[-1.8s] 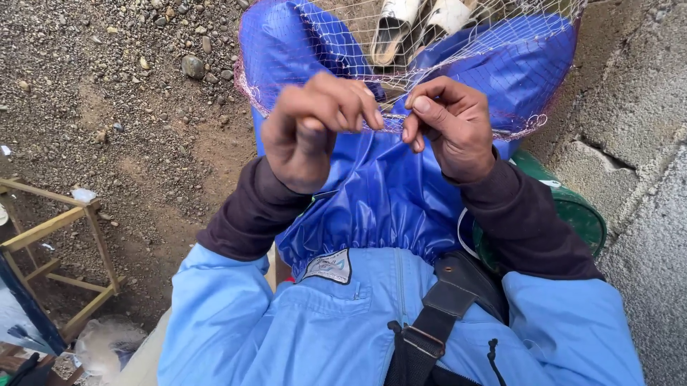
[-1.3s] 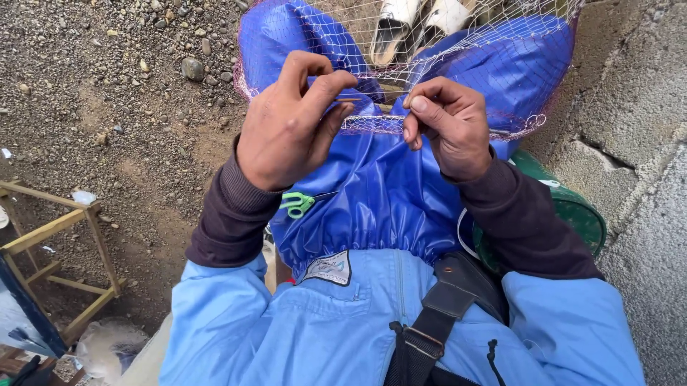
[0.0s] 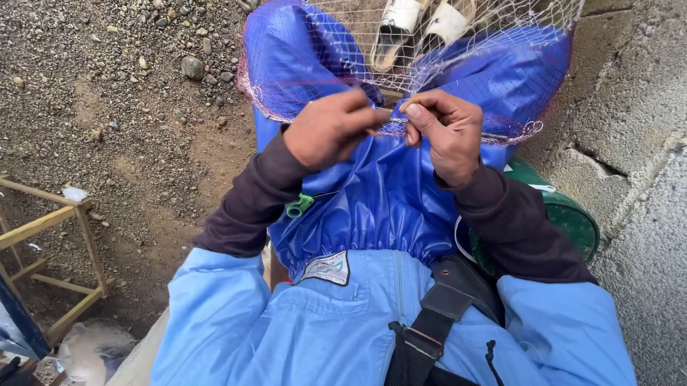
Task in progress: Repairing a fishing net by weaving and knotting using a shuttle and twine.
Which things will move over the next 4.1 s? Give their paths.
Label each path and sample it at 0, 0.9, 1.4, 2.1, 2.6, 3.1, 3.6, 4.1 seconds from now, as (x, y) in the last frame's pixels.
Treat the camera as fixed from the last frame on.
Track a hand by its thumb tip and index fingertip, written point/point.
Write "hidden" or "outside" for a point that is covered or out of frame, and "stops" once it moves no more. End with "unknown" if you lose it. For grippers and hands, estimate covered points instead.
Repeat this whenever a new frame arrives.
green-handled scissors: (307, 200) (307, 200) (313, 198) (369, 108) (384, 101) (382, 99) (317, 135) (314, 200)
left hand: (368, 129)/(382, 124) (301, 197)/(297, 185) (303, 200)/(310, 185) (338, 121)/(354, 93) (349, 107)/(374, 79) (354, 106)/(370, 69) (283, 147)/(287, 133) (298, 202)/(304, 195)
right hand: (410, 104)/(404, 107) (421, 111)/(414, 119) (425, 108)/(416, 116) (419, 104)/(409, 108) (421, 103)/(410, 105) (415, 106)/(409, 109) (423, 98)/(410, 98) (430, 107)/(419, 132)

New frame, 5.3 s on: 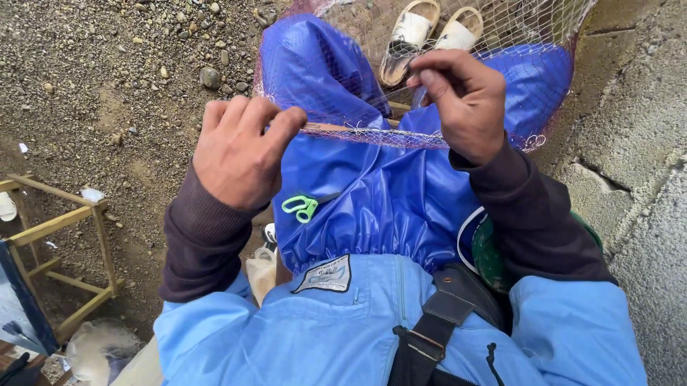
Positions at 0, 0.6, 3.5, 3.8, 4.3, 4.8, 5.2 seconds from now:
wooden netting shuttle with twine: (311, 127) (366, 45) hidden (396, 95) (383, 95) (396, 61) (396, 63)
left hand: (285, 128)/(301, 112) (345, 43)/(358, 11) unknown
right hand: (421, 75)/(416, 64) (412, 80)/(407, 80) (406, 69)/(412, 58) (405, 76)/(412, 67) (423, 90)/(427, 65) (417, 82)/(423, 73) (414, 80)/(421, 69)

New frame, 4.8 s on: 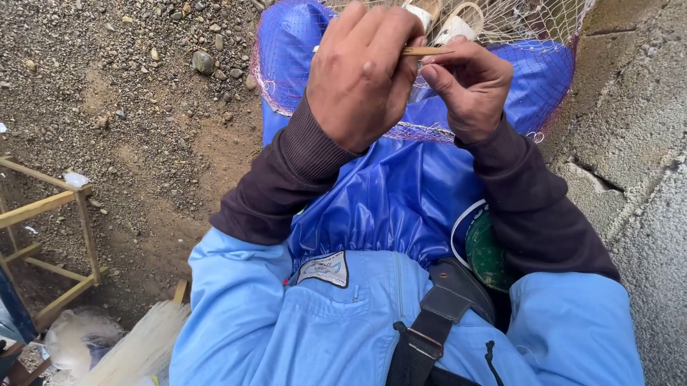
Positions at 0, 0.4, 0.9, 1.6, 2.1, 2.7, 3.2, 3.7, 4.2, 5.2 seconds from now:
wooden netting shuttle with twine: (406, 50) (405, 52) (384, 115) (383, 134) (419, 110) (345, 26) (381, 30) (388, 32) (377, 36) (352, 73)
left hand: (417, 50)/(418, 36) (411, 50)/(413, 34) (397, 111)/(401, 96) (407, 101)/(425, 68) (423, 98)/(428, 87) (400, 33)/(410, 6) (396, 36)/(407, 6) (401, 33)/(411, 9) (398, 37)/(403, 19) (408, 73)/(408, 63)
right hand: (422, 74)/(429, 65) (419, 72)/(427, 60) (421, 71)/(429, 67) (422, 66)/(431, 58) (425, 60)/(436, 46) stops

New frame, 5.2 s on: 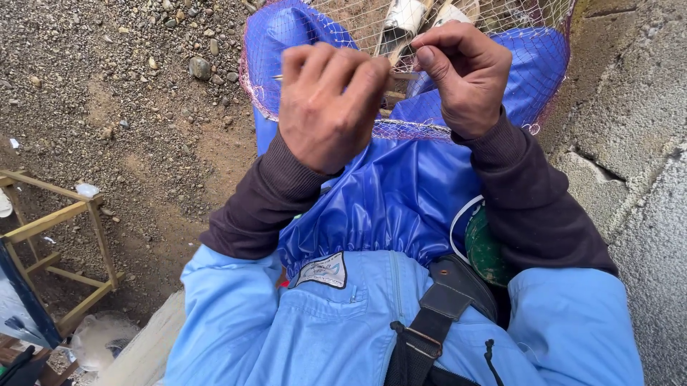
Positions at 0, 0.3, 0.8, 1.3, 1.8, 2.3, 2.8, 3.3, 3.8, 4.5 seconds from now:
wooden netting shuttle with twine: (333, 77) (385, 58) (354, 48) (382, 62) (447, 131) (454, 161) (390, 166) (382, 107) (397, 109) (404, 117)
left hand: (390, 74)/(389, 64) (384, 61)/(378, 49) (363, 44)/(375, 27) (423, 82)/(433, 52) (471, 154)/(486, 157) (478, 179)/(491, 180) (408, 195)/(403, 186) (408, 102)/(400, 57) (408, 89)/(407, 64) (414, 89)/(419, 61)

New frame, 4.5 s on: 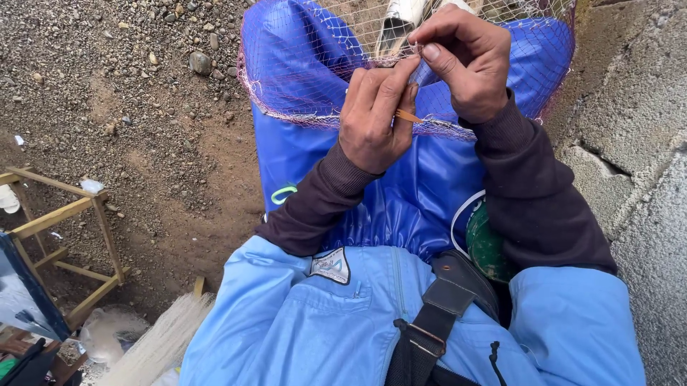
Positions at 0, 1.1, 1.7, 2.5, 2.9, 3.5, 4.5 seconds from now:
wooden netting shuttle with twine: (401, 114) (408, 99) (392, 104) (352, 56) (349, 64) (353, 58) (381, 108)
left hand: (412, 85)/(416, 57) (421, 80)/(421, 41) (425, 100)/(433, 55) (404, 59)/(422, 26) (397, 63)/(420, 41) (401, 55)/(422, 36) (398, 88)/(415, 75)
right hand: (424, 49)/(415, 40) (420, 27)/(420, 23) (418, 49)/(418, 34) (407, 45)/(410, 38) (399, 57)/(403, 50) (408, 51)/(415, 23) (412, 44)/(415, 40)

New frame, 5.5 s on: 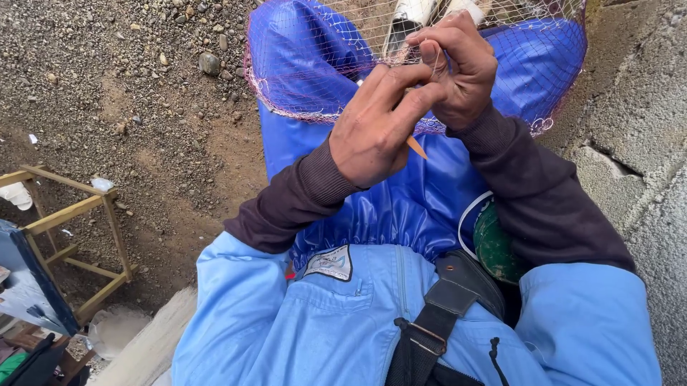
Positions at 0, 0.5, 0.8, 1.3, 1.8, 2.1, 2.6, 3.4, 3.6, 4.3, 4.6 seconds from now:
wooden netting shuttle with twine: (408, 139) (343, 106) (300, 84) (284, 83) (333, 74) (306, 74) (314, 88) (325, 87) (319, 99) (328, 65) (388, 62)
left hand: (417, 109)/(446, 85) (328, 141)/(348, 99) (282, 64)/(327, 36) (260, 76)/(276, 27) (325, 78)/(328, 46) (291, 88)/(298, 70) (307, 95)/(304, 84) (318, 93)/(314, 96) (337, 95)/(305, 114) (315, 68)/(327, 49) (372, 67)/(376, 37)
right hand: (418, 45)/(411, 42) (418, 44)/(411, 51) (424, 39)/(415, 48) (421, 44)/(414, 57) (420, 42)/(412, 49) (439, 42)/(431, 51) (439, 31)/(432, 46) (442, 24)/(433, 38) (442, 24)/(434, 40) (432, 42)/(426, 50) (427, 48)/(421, 54)

